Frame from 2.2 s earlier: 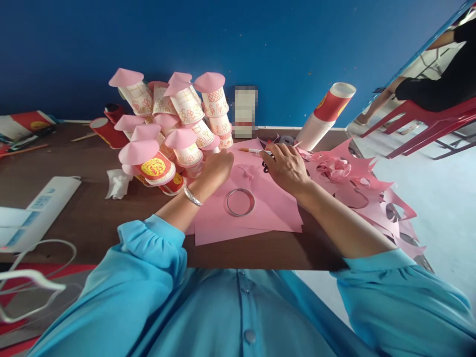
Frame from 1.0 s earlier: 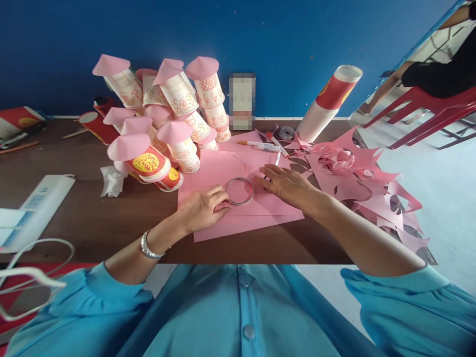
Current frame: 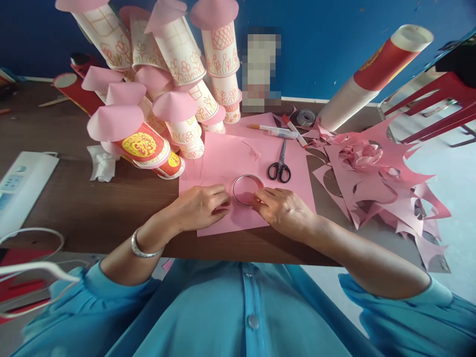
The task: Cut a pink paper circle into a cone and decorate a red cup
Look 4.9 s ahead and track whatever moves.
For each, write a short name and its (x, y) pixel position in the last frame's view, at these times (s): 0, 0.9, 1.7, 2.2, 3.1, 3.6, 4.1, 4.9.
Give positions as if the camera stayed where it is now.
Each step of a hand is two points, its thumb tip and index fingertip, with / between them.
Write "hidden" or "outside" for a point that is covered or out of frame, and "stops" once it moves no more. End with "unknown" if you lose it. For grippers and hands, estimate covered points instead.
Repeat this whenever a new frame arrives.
white marker with red end: (297, 134) (297, 134) (297, 134) (297, 134) (297, 134) hidden hidden (306, 121)
left hand: (227, 205)/(225, 207) (218, 193)/(214, 196) (233, 197)/(238, 198) (236, 201)/(237, 202) (245, 211)/(260, 192) (258, 158)/(268, 154) (252, 155)/(258, 153) (252, 152)/(260, 146)
right hand: (259, 200)/(259, 207) (275, 200)/(275, 209) (271, 199)/(270, 207) (268, 201)/(270, 211) (291, 179)/(287, 183) (292, 130)/(285, 133) (303, 126)/(297, 132) (313, 127)/(307, 123)

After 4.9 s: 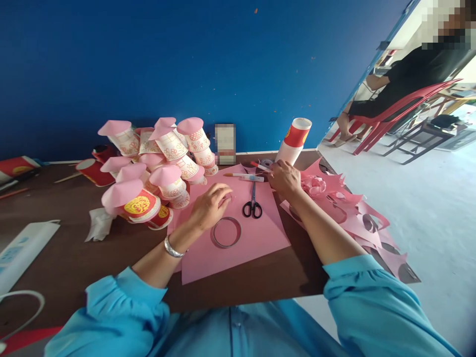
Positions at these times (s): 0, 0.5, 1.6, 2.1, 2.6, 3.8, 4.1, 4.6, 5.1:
white marker with red end: (266, 169) (249, 184) (254, 179) (233, 195) (209, 209) (242, 206) (254, 215) (261, 239) (277, 234)
red marker cap: (254, 164) (229, 193) (236, 202) stops
left hand: (227, 197)/(232, 192) (230, 196)/(232, 195) (250, 301)/(246, 231) (247, 303)/(245, 233) (248, 300)/(244, 235) (243, 297)/(245, 230) (244, 292)/(244, 230) (243, 292)/(245, 230) (243, 284)/(245, 230)
right hand: (272, 172)/(269, 169) (247, 184)/(246, 183) (256, 170)/(258, 174) (232, 187)/(236, 193) (200, 203)/(211, 208) (240, 203)/(244, 208) (252, 213)/(253, 217) (260, 239)/(256, 241) (277, 251)/(266, 241)

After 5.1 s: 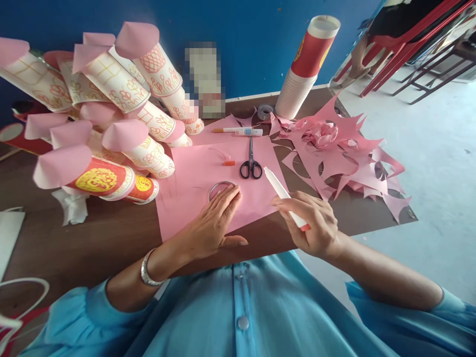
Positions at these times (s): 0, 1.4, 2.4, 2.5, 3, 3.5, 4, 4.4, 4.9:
silver metal ring: (223, 195) (225, 198) (227, 198) (227, 198) (226, 199) (215, 204) (215, 201) (214, 200) (218, 200)
white marker with red end: (286, 197) (271, 211) (270, 210) (270, 210) (270, 211) (249, 222) (214, 176) (205, 180) (202, 180)
left hand: (246, 246)/(244, 194) (210, 198)/(215, 171) (223, 213)/(228, 181) (223, 213)/(227, 181) (222, 215)/(227, 177) (202, 181)/(217, 169) (213, 229)/(229, 214) (220, 233)/(232, 217) (225, 232)/(232, 217)
right hand: (284, 214)/(272, 208) (277, 218)/(263, 214) (275, 218)/(261, 214) (275, 217)/(261, 213) (277, 219)/(260, 213) (249, 227)/(240, 222) (211, 174)/(215, 178) (200, 179)/(206, 182) (196, 179)/(205, 182)

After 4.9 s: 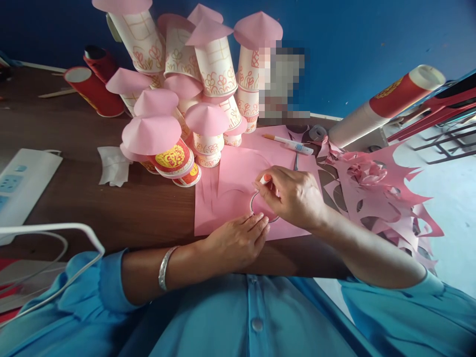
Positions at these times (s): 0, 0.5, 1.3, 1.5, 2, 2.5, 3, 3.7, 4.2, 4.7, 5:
silver metal ring: (266, 206) (266, 207) (267, 207) (267, 207) (272, 205) (276, 208) (267, 205) stops
white marker with red end: (262, 183) (265, 180) (276, 189) (277, 189) (318, 191) (351, 204) (349, 200) (261, 180) (257, 179) (274, 173) (290, 179)
left hand: (260, 239)/(269, 227) (259, 242)/(272, 230) (260, 242)/(275, 231) (260, 242)/(275, 231) (259, 228)/(277, 222) (267, 210)/(279, 191) (271, 271)/(290, 216) (280, 273)/(291, 216) unknown
right hand: (259, 181)/(261, 185) (261, 180)/(264, 185) (274, 186)/(275, 192) (275, 186)/(276, 192) (315, 189)/(306, 190) (353, 203)/(344, 202) (352, 198)/(343, 197) (257, 174)/(262, 179) (252, 174)/(258, 178) (269, 169)/(275, 173) (289, 175)/(287, 178)

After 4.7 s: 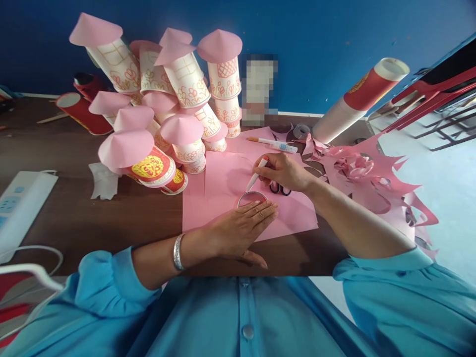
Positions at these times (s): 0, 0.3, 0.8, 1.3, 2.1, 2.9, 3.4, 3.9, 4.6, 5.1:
white marker with red end: (256, 175) (271, 179) (284, 191) (294, 206) (284, 243) (328, 220) (277, 207) (282, 210) (252, 241) (238, 229)
left hand: (267, 273)/(276, 215) (265, 271)/(279, 215) (266, 267)/(278, 215) (265, 265)/(278, 213) (265, 264)/(274, 214) (267, 248)/(277, 217) (256, 232)/(277, 216) (261, 233)/(276, 217) (239, 219)/(266, 190) (232, 206)/(264, 194)
right hand: (250, 171)/(257, 174) (268, 175)/(270, 178) (287, 189)/(280, 190) (296, 207)/(290, 207) (287, 253)/(277, 246) (329, 245)/(323, 231) (284, 220)/(269, 212) (290, 224)/(273, 211) (254, 252)/(249, 241) (238, 238)/(235, 229)

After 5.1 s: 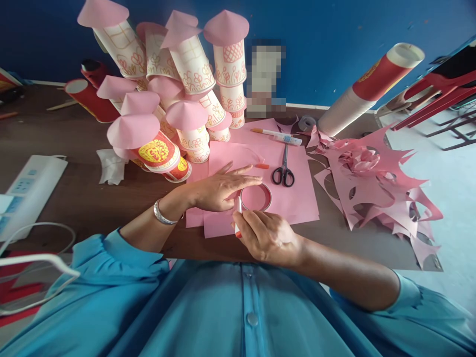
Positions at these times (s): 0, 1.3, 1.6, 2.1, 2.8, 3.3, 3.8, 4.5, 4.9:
white marker with red end: (239, 215) (242, 219) (250, 227) (276, 225) (356, 198) (293, 141) (289, 143) (280, 155) (274, 157)
red marker cap: (262, 166) (262, 166) (262, 166) (262, 166) (262, 166) (262, 166) (261, 165) (252, 151) (255, 155)
left hand: (234, 195)/(266, 184) (246, 189)/(263, 189) (247, 188)/(263, 188) (248, 189)/(265, 189) (247, 189)/(263, 190) (251, 190)/(267, 187) (263, 167)/(262, 164) (257, 154)/(252, 153) (254, 157)/(255, 157)
right hand: (239, 224)/(236, 215) (240, 231)/(240, 228) (252, 236)/(249, 235) (280, 228)/(272, 224) (365, 205)/(359, 192) (296, 143)/(294, 140) (302, 145)/(293, 144) (296, 150)/(291, 156) (287, 155)/(281, 157)

